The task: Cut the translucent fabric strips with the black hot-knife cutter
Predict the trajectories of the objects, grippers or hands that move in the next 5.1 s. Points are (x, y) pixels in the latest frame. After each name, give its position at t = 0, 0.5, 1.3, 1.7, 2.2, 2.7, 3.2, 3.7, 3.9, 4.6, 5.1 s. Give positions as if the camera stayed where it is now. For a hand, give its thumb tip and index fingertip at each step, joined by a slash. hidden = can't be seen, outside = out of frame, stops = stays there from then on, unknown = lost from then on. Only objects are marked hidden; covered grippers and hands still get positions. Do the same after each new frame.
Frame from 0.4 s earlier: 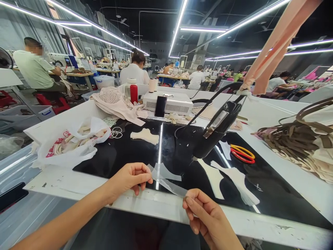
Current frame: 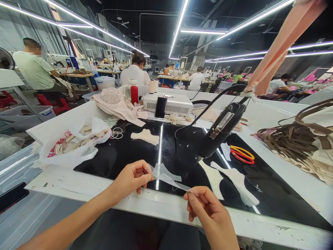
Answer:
translucent fabric piece: (169, 181) (171, 185) (175, 196) (174, 188) (165, 187) (162, 172) (161, 174) (162, 174) (162, 174) (164, 169) (170, 175)
left hand: (154, 177)/(149, 178) (155, 176)/(150, 178) (169, 189)/(169, 181) (170, 187)/(165, 192) (167, 180)/(162, 186) (156, 173)/(155, 171) (156, 175)/(154, 178) (156, 175)/(155, 178) (157, 174)/(155, 178) (167, 180)/(166, 177) (167, 182)/(168, 178)
right hand: (189, 190)/(189, 197) (189, 196)/(188, 201) (171, 191)/(166, 194) (177, 187)/(176, 189) (170, 181)/(169, 184) (169, 172)/(166, 173) (168, 172)/(165, 175) (168, 172)/(165, 175) (168, 172)/(166, 176) (168, 172)/(166, 177) (179, 174)/(176, 170)

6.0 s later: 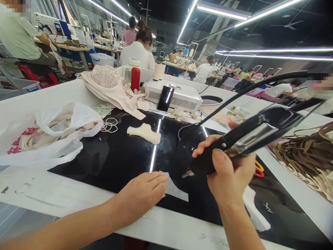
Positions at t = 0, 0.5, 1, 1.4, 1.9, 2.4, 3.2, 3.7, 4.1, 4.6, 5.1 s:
translucent fabric piece: (173, 187) (173, 188) (173, 188) (173, 188) (173, 189) (173, 186) (179, 193) (182, 195) stops
black hot-knife cutter: (245, 139) (222, 141) (222, 140) (218, 140) (212, 139) (254, 144) (290, 174) (283, 174) (282, 177) (282, 176) (293, 186)
left hand: (164, 192)/(166, 188) (162, 189)/(165, 188) (162, 189)/(165, 189) (163, 189)/(166, 188) (164, 192)/(165, 190) (167, 200)/(169, 189) (180, 198)/(181, 188) (181, 195)/(180, 193) (180, 195)/(179, 196) stops
right hand: (212, 146)/(228, 125) (193, 146)/(211, 128) (194, 144)/(211, 131) (191, 144)/(209, 127) (185, 143)/(202, 130) (213, 148)/(232, 143) (232, 169)/(256, 156) (225, 171)/(250, 158) (224, 172)/(252, 159) (224, 170)/(250, 158) (231, 177)/(251, 166)

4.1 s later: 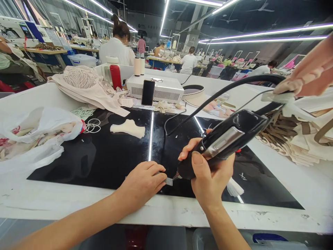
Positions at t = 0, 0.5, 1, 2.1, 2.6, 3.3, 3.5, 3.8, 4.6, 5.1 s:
translucent fabric piece: (168, 181) (168, 182) (168, 182) (147, 177) (145, 177) (142, 178) (141, 178) (141, 178) (147, 176) (149, 175)
black hot-knife cutter: (222, 143) (223, 142) (229, 148) (168, 131) (163, 133) (162, 134) (158, 133) (158, 132) (166, 128) (188, 130)
left hand: (165, 180)/(165, 181) (165, 180)/(166, 181) (165, 181)/(165, 181) (131, 180)/(133, 173) (132, 179)/(132, 180) (125, 185)/(132, 182) (125, 185)/(132, 182) (125, 185)/(132, 182) (126, 185)/(133, 183) (137, 179)/(149, 166)
right hand: (189, 150)/(211, 135) (190, 148)/(209, 134) (194, 153)/(210, 141) (143, 141)/(158, 126) (138, 143)/(151, 128) (137, 145)/(150, 130) (134, 144)/(147, 129) (135, 142)/(146, 130) (138, 144)/(152, 128) (160, 137)/(174, 127)

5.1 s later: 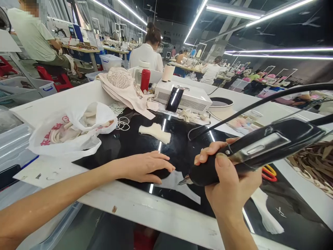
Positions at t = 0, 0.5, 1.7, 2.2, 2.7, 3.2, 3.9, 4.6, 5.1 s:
translucent fabric piece: (175, 183) (176, 188) (177, 185) (177, 185) (177, 186) (168, 186) (169, 175) stops
black hot-knife cutter: (252, 151) (248, 148) (240, 145) (238, 147) (237, 152) (232, 157) (262, 154) (238, 145) (239, 148)
left hand: (161, 184)/(175, 173) (163, 192)/(182, 181) (164, 198)/(182, 176) (164, 199)/(182, 176) (165, 200)/(180, 177) (165, 203)/(185, 174) (159, 163)/(157, 166) (172, 195)/(179, 172) (170, 196)/(179, 172)
right hand: (213, 151)/(227, 143) (211, 149)/(226, 140) (205, 146)/(219, 139) (202, 147)/(217, 141) (200, 152)/(214, 144) (194, 160)/(207, 146) (222, 151)/(239, 146) (206, 142)/(224, 139) (206, 147)/(223, 142)

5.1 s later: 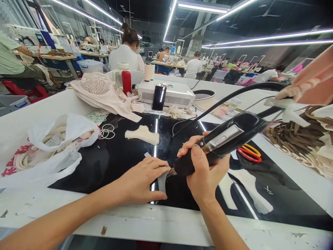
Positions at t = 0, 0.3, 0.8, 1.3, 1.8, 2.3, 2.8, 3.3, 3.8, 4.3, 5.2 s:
translucent fabric piece: (162, 180) (162, 180) (161, 180) (162, 181) (162, 181) (162, 180) (169, 174) (171, 179) (170, 179) (168, 177) (166, 180)
black hot-knife cutter: (219, 142) (219, 145) (223, 145) (223, 145) (221, 145) (232, 155) (251, 153) (245, 146) (231, 147) (234, 143) (231, 155)
left hand: (166, 200)/(172, 173) (165, 201)/(173, 173) (165, 201)/(172, 171) (166, 202)/(173, 172) (166, 202)/(172, 172) (166, 202)/(173, 169) (160, 174)/(164, 176) (162, 181)/(166, 184) (162, 183)/(166, 186) (162, 188)/(168, 185) (162, 198)/(169, 190)
right hand: (189, 145)/(205, 137) (188, 147)/(203, 140) (190, 146)/(206, 138) (190, 148)/(205, 140) (190, 147)/(205, 140) (195, 160)/(208, 149) (209, 157)/(225, 148) (202, 150)/(218, 141) (189, 152)/(205, 143) (197, 146)/(212, 140) (188, 161)/(204, 149)

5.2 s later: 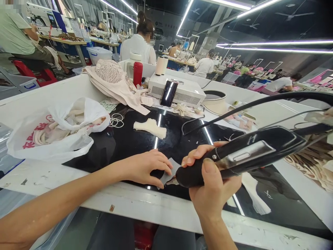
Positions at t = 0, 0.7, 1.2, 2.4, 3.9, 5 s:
translucent fabric piece: (170, 172) (175, 173) (176, 173) (169, 172) (154, 129) hidden
black hot-knife cutter: (241, 154) (267, 153) (257, 151) (263, 149) (258, 138) (258, 138)
left hand: (164, 188)/(172, 181) (168, 194)/(179, 181) (168, 193)/(180, 181) (166, 166)/(170, 161) (150, 126)/(149, 125) (150, 124)/(149, 125)
right hand: (201, 154)/(217, 145) (228, 148)/(246, 143) (220, 146)/(237, 141) (229, 144)/(247, 143) (160, 127)/(156, 130) (168, 163)/(163, 161)

